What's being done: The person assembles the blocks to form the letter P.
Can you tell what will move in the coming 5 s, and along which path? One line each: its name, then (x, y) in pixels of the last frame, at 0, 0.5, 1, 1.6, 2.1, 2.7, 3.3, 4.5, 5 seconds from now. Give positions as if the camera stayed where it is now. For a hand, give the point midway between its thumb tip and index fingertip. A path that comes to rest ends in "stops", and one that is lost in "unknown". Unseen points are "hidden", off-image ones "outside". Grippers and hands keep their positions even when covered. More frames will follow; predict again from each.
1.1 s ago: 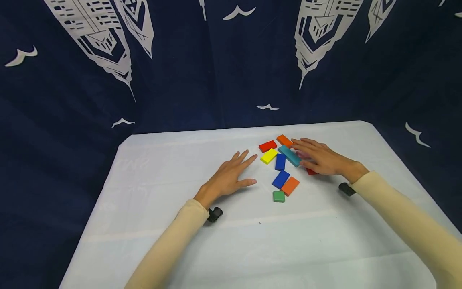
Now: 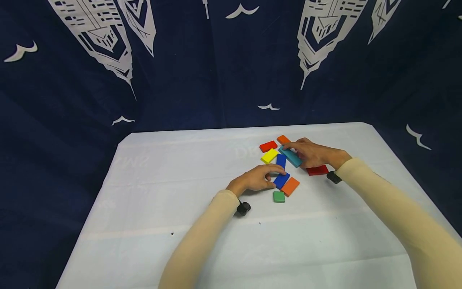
dark blue block: (282, 181) (281, 181) (279, 183) (263, 183) (237, 194) (216, 219) (215, 224) stops
long teal block: (290, 157) (290, 157) (290, 157) (290, 157) (290, 157) (290, 157) (290, 157) (292, 153) (277, 159)
left hand: (286, 181) (285, 183) (284, 185) (270, 185) (241, 196) (222, 222) (220, 229) stops
right hand: (296, 158) (296, 158) (295, 158) (296, 158) (295, 157) (296, 157) (295, 158) (293, 155) (279, 160)

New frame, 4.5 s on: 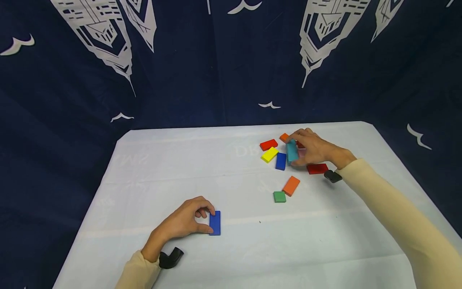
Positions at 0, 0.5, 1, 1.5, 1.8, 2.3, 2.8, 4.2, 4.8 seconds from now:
long teal block: (292, 152) (278, 157) (253, 172) (233, 185) (222, 193) (216, 198) stops
left hand: (219, 224) (219, 223) (218, 223) (218, 223) (217, 224) (217, 225) (217, 225) (223, 213) (223, 213)
right hand: (294, 153) (280, 159) (255, 173) (234, 186) (223, 194) (219, 197) (218, 196) (226, 185) (253, 169)

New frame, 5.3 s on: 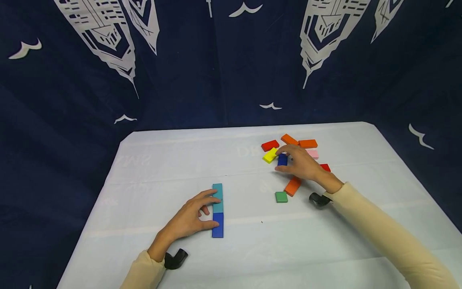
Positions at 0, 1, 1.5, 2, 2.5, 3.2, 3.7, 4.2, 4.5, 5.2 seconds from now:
dark blue block: (282, 161) (282, 161) (275, 160) (255, 162) (236, 169) (222, 173) (218, 175) stops
right hand: (281, 162) (287, 163) (280, 162) (260, 165) (241, 170) (227, 174) (222, 177) (222, 177) (222, 177) (235, 164)

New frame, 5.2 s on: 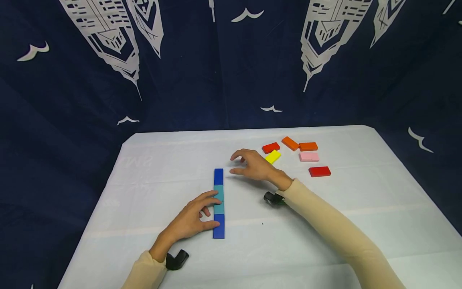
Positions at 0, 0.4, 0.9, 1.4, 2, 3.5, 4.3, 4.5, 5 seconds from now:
yellow block: (273, 157) (273, 157) (273, 157) (272, 157) (272, 157) (248, 155) (223, 157) (220, 159) (218, 161)
right hand: (236, 166) (257, 157) (275, 158) (278, 160) (278, 159) (254, 157) (229, 159) (226, 161) (224, 162)

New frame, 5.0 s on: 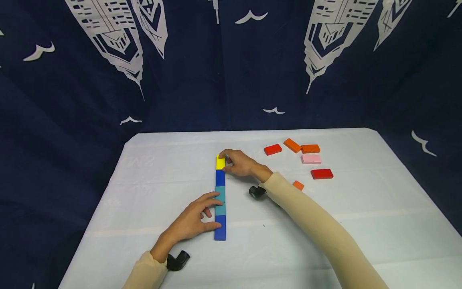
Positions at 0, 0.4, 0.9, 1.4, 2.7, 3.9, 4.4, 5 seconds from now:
red block: (273, 149) (273, 149) (273, 149) (273, 149) (273, 149) (272, 149) (263, 146) (239, 147)

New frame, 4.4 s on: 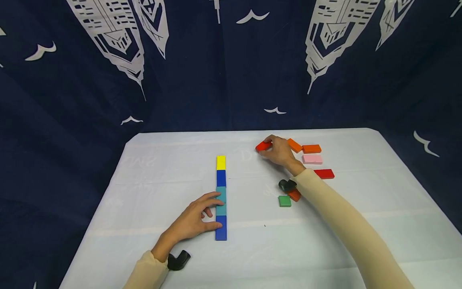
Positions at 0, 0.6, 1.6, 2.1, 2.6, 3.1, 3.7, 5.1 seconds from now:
red block: (263, 146) (240, 147) (224, 148) stops
right hand: (268, 147) (244, 149) (229, 149) (227, 150) (226, 151) (228, 150) (248, 146) (297, 144)

